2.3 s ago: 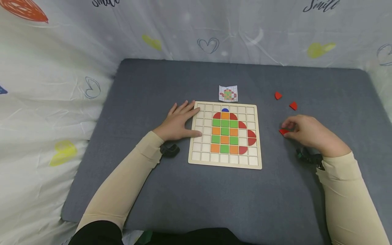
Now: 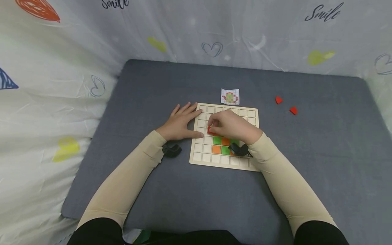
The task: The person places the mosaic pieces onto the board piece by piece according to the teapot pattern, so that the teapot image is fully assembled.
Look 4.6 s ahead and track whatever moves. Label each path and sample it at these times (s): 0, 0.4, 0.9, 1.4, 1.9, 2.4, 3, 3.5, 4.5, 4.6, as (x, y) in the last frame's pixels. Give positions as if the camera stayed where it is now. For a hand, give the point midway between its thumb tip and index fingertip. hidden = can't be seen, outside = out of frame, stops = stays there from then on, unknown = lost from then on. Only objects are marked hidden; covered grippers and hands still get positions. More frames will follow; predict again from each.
red quarter-circle tile: (279, 100) (279, 100) (279, 100) (279, 100) hidden hidden (279, 100) (281, 101) (260, 102) (256, 103)
right hand: (208, 130) (206, 132) (207, 131) (212, 125) (247, 103) (274, 94) (280, 97) (279, 100) (258, 102) (254, 103)

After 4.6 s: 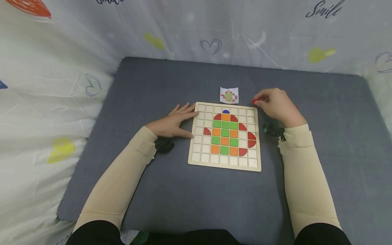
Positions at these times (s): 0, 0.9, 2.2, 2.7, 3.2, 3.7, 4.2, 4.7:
red quarter-circle tile: (255, 102) (207, 123) (200, 132) stops
right hand: (253, 102) (206, 125) (197, 131) (210, 122) (241, 111) (277, 104) (297, 104) (291, 108)

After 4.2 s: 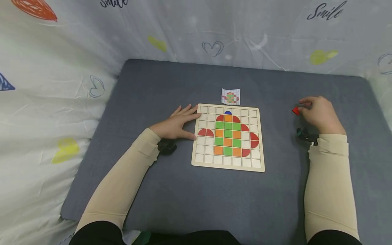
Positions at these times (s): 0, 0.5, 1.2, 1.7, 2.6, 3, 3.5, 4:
red quarter-circle tile: (296, 111) (295, 111) (273, 107) (252, 108) (210, 138) stops
right hand: (299, 105) (293, 109) (271, 106) (250, 110) (209, 142) (207, 144) stops

